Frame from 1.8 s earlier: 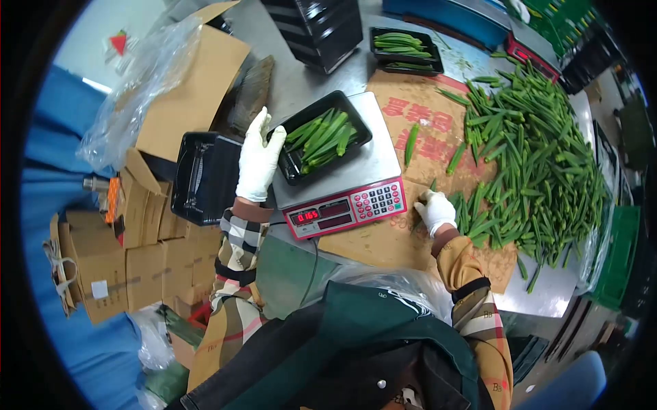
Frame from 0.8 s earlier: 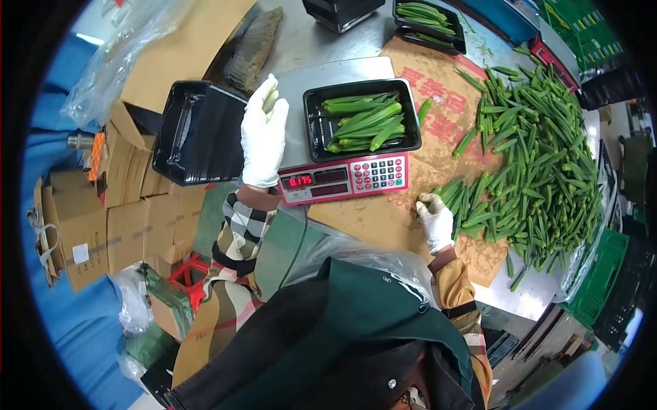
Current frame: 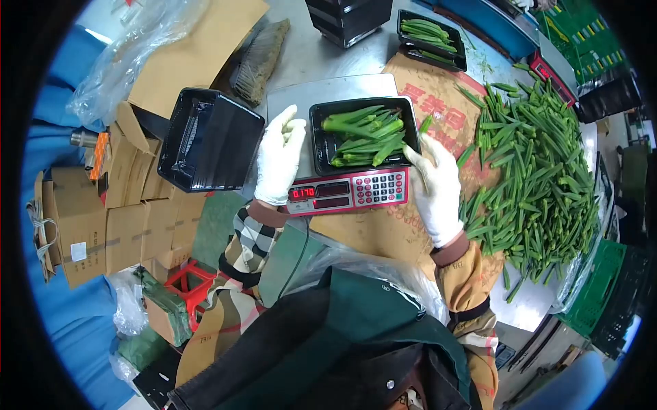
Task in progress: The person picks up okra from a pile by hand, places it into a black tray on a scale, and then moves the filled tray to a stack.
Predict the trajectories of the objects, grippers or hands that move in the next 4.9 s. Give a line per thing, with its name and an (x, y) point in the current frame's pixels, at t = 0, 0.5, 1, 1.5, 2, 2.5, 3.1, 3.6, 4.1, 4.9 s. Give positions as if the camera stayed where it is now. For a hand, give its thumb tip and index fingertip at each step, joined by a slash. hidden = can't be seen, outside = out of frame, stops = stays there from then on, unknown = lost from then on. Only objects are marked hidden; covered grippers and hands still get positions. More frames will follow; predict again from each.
black plastic tray: (364, 135) (364, 135) (378, 133) (441, 38) (436, 29) stops
black plastic tray: hidden hidden hidden hidden (207, 139) (212, 141) (331, 135) stops
bunch of green okra: (365, 136) (365, 136) (379, 133) (441, 38) (436, 28) stops
bunch of green okra: hidden (451, 215) (451, 215) (451, 215) (451, 215) (451, 215) (451, 215) (454, 214) (449, 213) (452, 233)
left hand: (301, 129)/(295, 109) (268, 115)/(268, 101) (335, 141)/(333, 139) (409, 31)/(402, 32) (402, 25)/(382, 2) (205, 123)/(206, 119) (333, 164)/(338, 151) (454, 227)/(459, 190) (449, 213)/(456, 196) (458, 239)/(467, 238)
right hand: (415, 169)/(410, 147) (424, 246)/(427, 238) (424, 242)/(428, 237) (424, 241)/(428, 238) (424, 239)/(427, 237) (425, 243)/(427, 239) (479, 225)/(501, 223) (471, 214)/(486, 204) (509, 244)/(508, 240) (471, 260)/(480, 254)

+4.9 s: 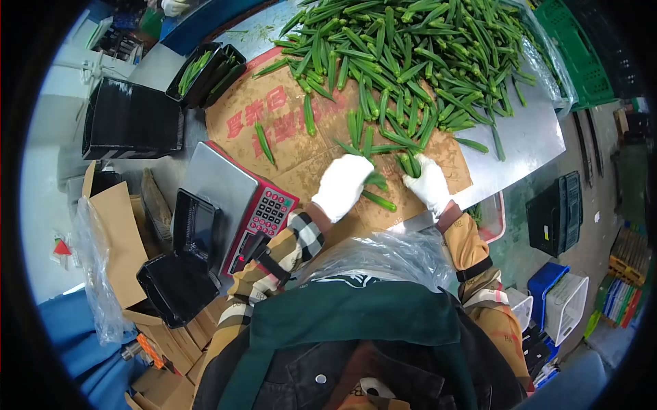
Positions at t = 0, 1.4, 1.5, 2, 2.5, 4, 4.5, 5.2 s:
bunch of green okra: (364, 174) (359, 186) (362, 184) (362, 196) (381, 197) (427, 205) (430, 194) (272, 200)
left hand: (361, 179)/(368, 169) (338, 176)/(342, 168) (335, 176)/(339, 167) (336, 180)/(358, 176) (393, 201)/(395, 172) (448, 239)/(451, 214) (448, 245)/(446, 200) (225, 245)/(266, 176)
right hand: (404, 176)/(411, 160) (380, 205)/(380, 181) (381, 203)/(383, 183) (375, 198)/(367, 191) (396, 202)/(387, 182) (439, 210)/(434, 192) (427, 201)/(434, 181) (420, 235)/(403, 221)

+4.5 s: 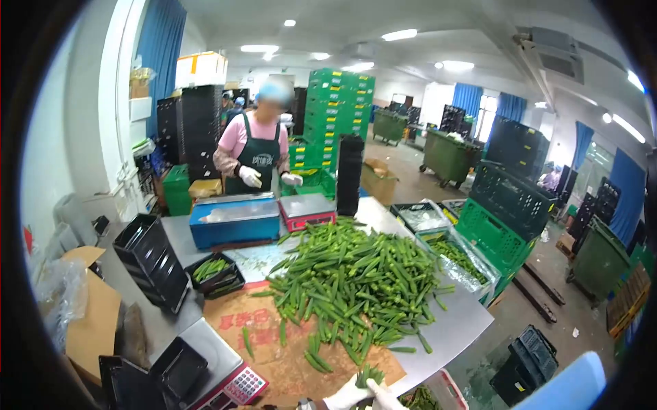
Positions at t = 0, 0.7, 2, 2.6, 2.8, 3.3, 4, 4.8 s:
bunch of green okra: (369, 379) (262, 363) (179, 368) stops
left hand: (377, 390)/(374, 371) (242, 361)/(268, 343) (341, 373)/(342, 369) (323, 358)/(325, 354) (340, 359)/(337, 353) (309, 348)/(303, 336) (158, 369)/(152, 361) (162, 383)/(156, 380)
right hand: (365, 379)/(371, 371) (357, 386)/(346, 383) (375, 385)/(367, 383) (397, 386)/(390, 384) (393, 384)/(386, 383) (399, 390)/(398, 385) (339, 349)/(342, 341) (381, 248)/(388, 243)

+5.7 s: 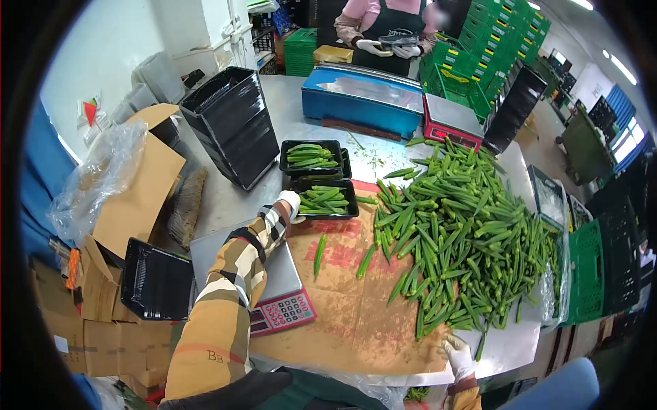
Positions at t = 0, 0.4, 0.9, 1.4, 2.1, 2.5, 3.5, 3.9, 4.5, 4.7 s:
black plastic tray: (323, 200) (317, 160) stops
black plastic tray: (156, 280) (156, 280) (156, 280) (158, 272) (230, 251) (234, 262) stops
bunch of green okra: (323, 201) (317, 161) (319, 156) stops
bunch of green okra: hidden hidden hidden hidden hidden (439, 260) (374, 314) (358, 326) (364, 324) (359, 322)
left hand: (300, 218)/(294, 211) (299, 164)/(300, 165) (195, 202)/(180, 179) (145, 272)/(149, 287) (294, 274)/(296, 258) (443, 244)/(440, 227) (345, 340)/(364, 330) (324, 357)/(335, 350) (340, 349)/(342, 348) (331, 343)/(335, 333)
right hand: (443, 342)/(444, 336) (448, 360)/(446, 358) (401, 343)/(406, 340) (397, 349)/(406, 341) (427, 333)/(440, 324) (449, 266)/(468, 253) (368, 357)/(370, 333) (370, 357)/(380, 338) (395, 343)/(418, 320) (377, 329)/(398, 306)

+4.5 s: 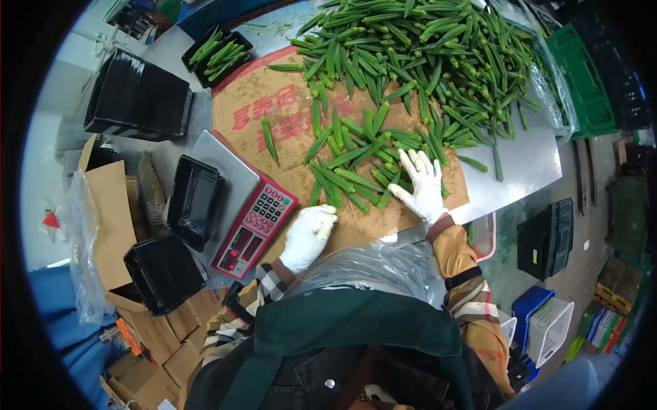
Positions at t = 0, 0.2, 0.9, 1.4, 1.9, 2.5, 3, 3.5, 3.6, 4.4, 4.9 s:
bunch of green okra: (347, 182) (340, 183) (342, 203) (348, 208) (356, 210) (352, 204) (355, 211) (323, 200) (290, 202) (180, 208) (180, 208)
left hand: (331, 222)/(334, 220) (321, 221)/(320, 207) (307, 221)/(303, 205) (340, 197)/(312, 164) (338, 204)/(315, 165) (325, 202)/(304, 164) (341, 234)/(324, 197) (319, 213)/(306, 171) (281, 212)/(265, 167) (149, 226)/(146, 214) (162, 242)/(154, 236)
right hand: (392, 188)/(403, 150) (363, 181)/(370, 144) (441, 182)/(450, 167) (428, 193)/(436, 176) (393, 214)/(379, 186) (372, 216)/(383, 202) (364, 213)/(364, 203) (323, 212)/(317, 198) (286, 208)/(281, 196) (357, 182)/(349, 181) (374, 208)/(372, 202)

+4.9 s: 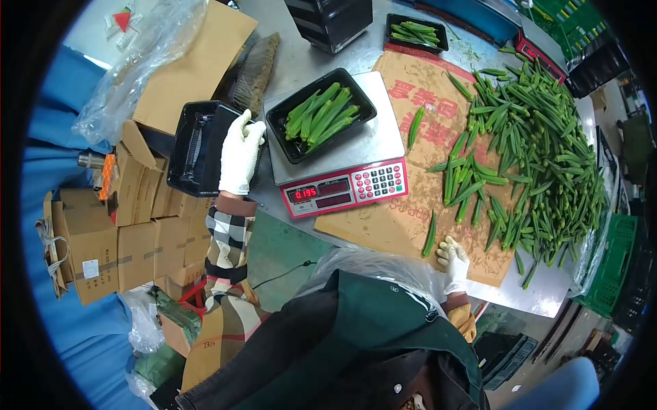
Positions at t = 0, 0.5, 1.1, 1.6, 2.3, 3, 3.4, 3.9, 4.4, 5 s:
black plastic tray: (320, 115) (320, 115) (320, 115) (340, 100) (404, 59) stops
black plastic tray: (203, 149) (203, 149) (203, 149) (203, 149) (203, 149) (208, 142) (324, 127) stops
bunch of green okra: (320, 116) (320, 116) (320, 116) (343, 102) (403, 59) stops
small green okra pod: hidden (304, 123) (237, 123) (292, 107) (329, 32) (328, 105) (328, 155) (414, 115) hidden hidden
green okra pod: (429, 235) (429, 235) (429, 235) (429, 235) (429, 235) (434, 230) (447, 225) hidden hidden hidden
left hand: (261, 125)/(251, 112) (314, 125)/(301, 123) (250, 128)/(239, 117) (311, 115)/(307, 123) (340, 36)/(333, 31) (190, 124)/(186, 131) (331, 153)/(337, 142) (419, 120)/(413, 118) (468, 151)/(465, 136) (461, 153)/(469, 141)
right hand: (449, 244)/(447, 238) (434, 240)/(436, 233) (436, 237)/(437, 232) (436, 237)/(435, 235) (434, 238)/(434, 237) (428, 239)/(441, 230) (444, 232)/(450, 225) (491, 185)/(490, 178) (482, 167)/(484, 160) (474, 200)/(470, 187)

